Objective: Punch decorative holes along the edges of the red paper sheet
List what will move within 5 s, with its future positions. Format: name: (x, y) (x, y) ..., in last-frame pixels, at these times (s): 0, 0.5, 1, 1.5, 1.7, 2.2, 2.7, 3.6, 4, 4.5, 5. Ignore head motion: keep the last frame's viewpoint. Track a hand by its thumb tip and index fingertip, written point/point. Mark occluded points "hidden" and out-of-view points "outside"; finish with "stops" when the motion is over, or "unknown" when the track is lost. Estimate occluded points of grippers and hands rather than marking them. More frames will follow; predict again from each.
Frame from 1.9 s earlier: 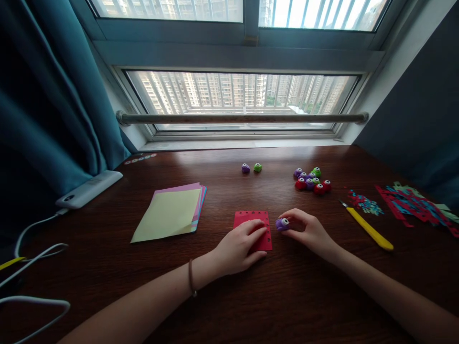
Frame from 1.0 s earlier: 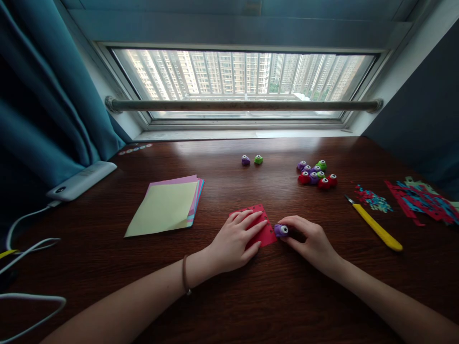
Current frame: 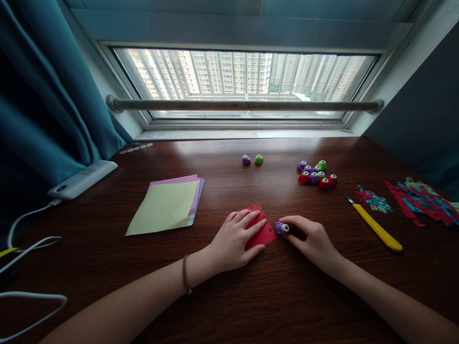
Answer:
red paper sheet: (257, 226) (257, 226) (257, 226) (256, 226) (256, 227) (261, 247) (264, 250) (264, 250) (269, 255) (272, 253) (272, 252)
left hand: (262, 247)/(268, 222) (262, 244)/(268, 224) (262, 244)/(268, 224) (262, 245)/(268, 223) (262, 245)/(267, 221) (263, 251)/(266, 223) (270, 257)/(264, 227) (270, 257)/(263, 226) (283, 263)/(286, 224) (283, 260)/(280, 213) (281, 263)/(277, 214)
right hand: (287, 233)/(280, 223) (285, 237)/(280, 227) (284, 236)/(279, 226) (283, 239)/(278, 228) (283, 239)/(276, 229) (281, 237)/(280, 227) (283, 234)/(280, 216) (282, 233)/(280, 216) (285, 203)/(281, 191) (272, 191)/(268, 180) (271, 195)/(265, 184)

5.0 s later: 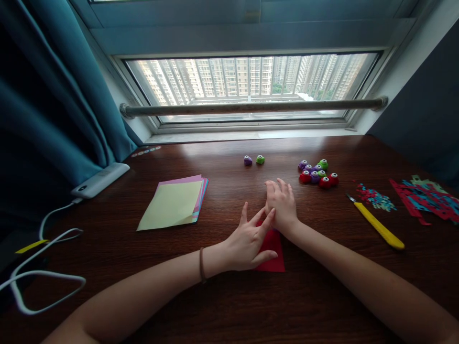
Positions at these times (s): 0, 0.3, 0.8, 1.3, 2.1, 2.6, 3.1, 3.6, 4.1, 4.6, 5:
red paper sheet: (269, 247) (268, 249) (267, 245) (265, 246) (265, 246) (265, 245) (266, 245) (265, 245) (266, 245) (263, 242) (256, 241)
purple craft punch: (279, 228) (279, 227) (279, 218) (305, 193) (307, 189) stops
green craft punch: (260, 161) (260, 161) (260, 161) (260, 161) (260, 161) (260, 161) (260, 161) (260, 161) (260, 161) (260, 167) (280, 214)
left hand: (278, 257)/(274, 211) (274, 249)/(278, 213) (271, 248)/(273, 209) (273, 251)/(269, 224) (273, 253)/(268, 225) (273, 252)/(268, 225) (272, 250)/(268, 224) (271, 250)/(267, 224) (270, 249)/(266, 225) (266, 246)/(265, 222) (255, 218)/(258, 218)
right hand: (270, 194)/(265, 183) (273, 190)/(266, 187) (283, 222)/(278, 214) (303, 195)/(304, 188) (278, 219)/(277, 219) (280, 216)/(282, 219) (367, 175)/(366, 174) (383, 175)/(382, 173) (266, 169)/(268, 162) (254, 168)/(259, 165) (278, 222)/(280, 208)

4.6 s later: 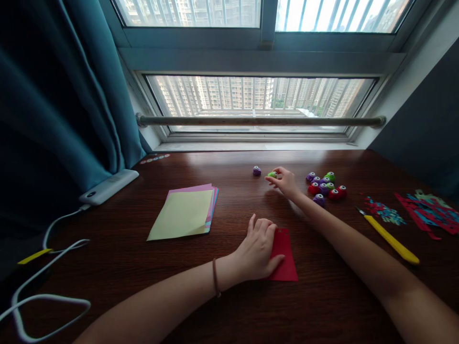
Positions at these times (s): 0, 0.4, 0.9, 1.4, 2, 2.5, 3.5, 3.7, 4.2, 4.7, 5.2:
red paper sheet: (280, 253) (274, 253) (274, 251) (272, 251) (275, 254) (273, 255) (275, 262) (275, 262) (275, 263) (277, 262) (283, 262)
green craft punch: (272, 177) (297, 225) (296, 227) (294, 231) (293, 232) (290, 235) (287, 240) stops
left hand: (284, 258)/(281, 233) (271, 228)/(274, 229) (274, 225)/(275, 223) (273, 224)/(273, 222) (275, 227)/(274, 226) (272, 226)/(272, 224) (268, 233)/(274, 227) (268, 234)/(274, 229) (267, 234)/(273, 226) (270, 236)/(272, 217) (296, 270)/(292, 227)
right hand: (266, 178)/(271, 175) (297, 233)/(296, 218) (295, 236)/(295, 223) (294, 240)/(293, 228) (293, 241)/(292, 229) (293, 242)/(287, 228) (289, 247)/(285, 237) (289, 246)/(285, 237) (290, 247)/(285, 237) (290, 245)/(286, 230) (295, 226)/(288, 222)

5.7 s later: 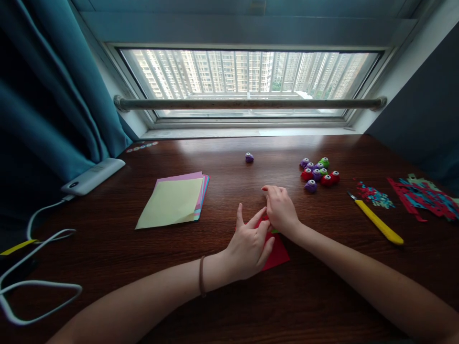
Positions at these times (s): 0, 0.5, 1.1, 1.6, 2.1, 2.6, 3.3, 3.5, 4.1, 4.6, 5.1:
green craft punch: (275, 230) (276, 230) (278, 230) (289, 207) (308, 188) stops
left hand: (272, 239)/(277, 230) (268, 243)/(277, 228) (267, 246)/(281, 224) (263, 248)/(266, 215) (264, 248)/(270, 220) (265, 251)/(270, 224) (265, 251)/(270, 224) (265, 252)/(269, 225) (266, 254)/(267, 227) (267, 254)/(266, 225) (271, 264)/(265, 224)
right hand: (268, 197)/(262, 190) (269, 201)/(262, 193) (280, 209)/(275, 204) (291, 211)/(288, 204) (286, 218)/(284, 216) (279, 224)/(280, 226) (369, 184)/(373, 182) (374, 190)/(378, 188) (361, 193)/(366, 190) (263, 166)/(261, 156) (249, 166)/(250, 162)

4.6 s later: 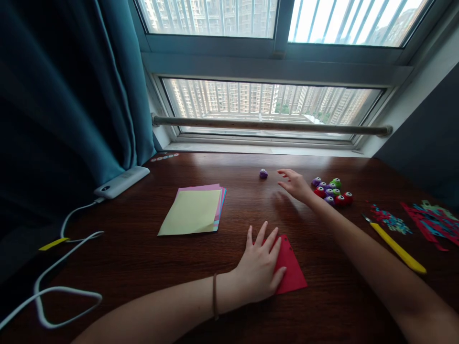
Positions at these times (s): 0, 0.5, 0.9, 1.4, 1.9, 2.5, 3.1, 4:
red paper sheet: (285, 267) (284, 265) (285, 263) (286, 260) (285, 261) hidden hidden (283, 257)
purple craft punch: (263, 174) (268, 179) (303, 237) (302, 246) (301, 246) (300, 253) (298, 254) (303, 257)
left hand: (289, 270)/(285, 240) (294, 280)/(285, 239) (290, 273)/(286, 238) stops
right hand: (280, 182)/(278, 173) (266, 182)/(266, 177) (304, 243)/(301, 231) (305, 255)/(301, 245) (304, 256)/(299, 246) (304, 262)/(298, 248) (304, 262)/(296, 252) (312, 239)/(304, 235)

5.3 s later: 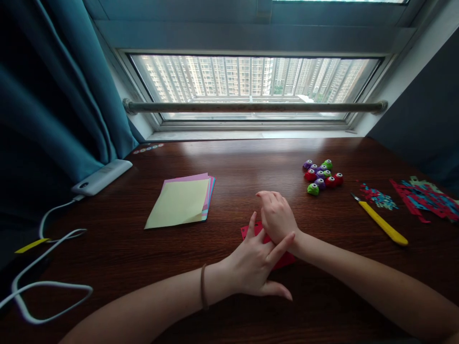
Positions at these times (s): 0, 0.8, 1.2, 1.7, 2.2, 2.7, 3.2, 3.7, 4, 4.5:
purple craft punch: hidden hidden hidden (292, 239) (307, 201) (310, 188) stops
left hand: (294, 307)/(294, 235) (293, 305)/(291, 236) (295, 301)/(294, 238) (291, 293)/(294, 236) (284, 279)/(288, 229) (278, 268)/(287, 231) (275, 264)/(287, 232) (276, 269)/(287, 232) stops
right hand: (264, 205)/(256, 195) (261, 207)/(256, 200) (263, 203)/(255, 198) (291, 250)/(280, 222) (306, 207)/(305, 198) (303, 207)/(302, 202) (292, 243)/(292, 244) (292, 241)/(294, 242) (295, 231)/(295, 232) (355, 182)/(355, 178)

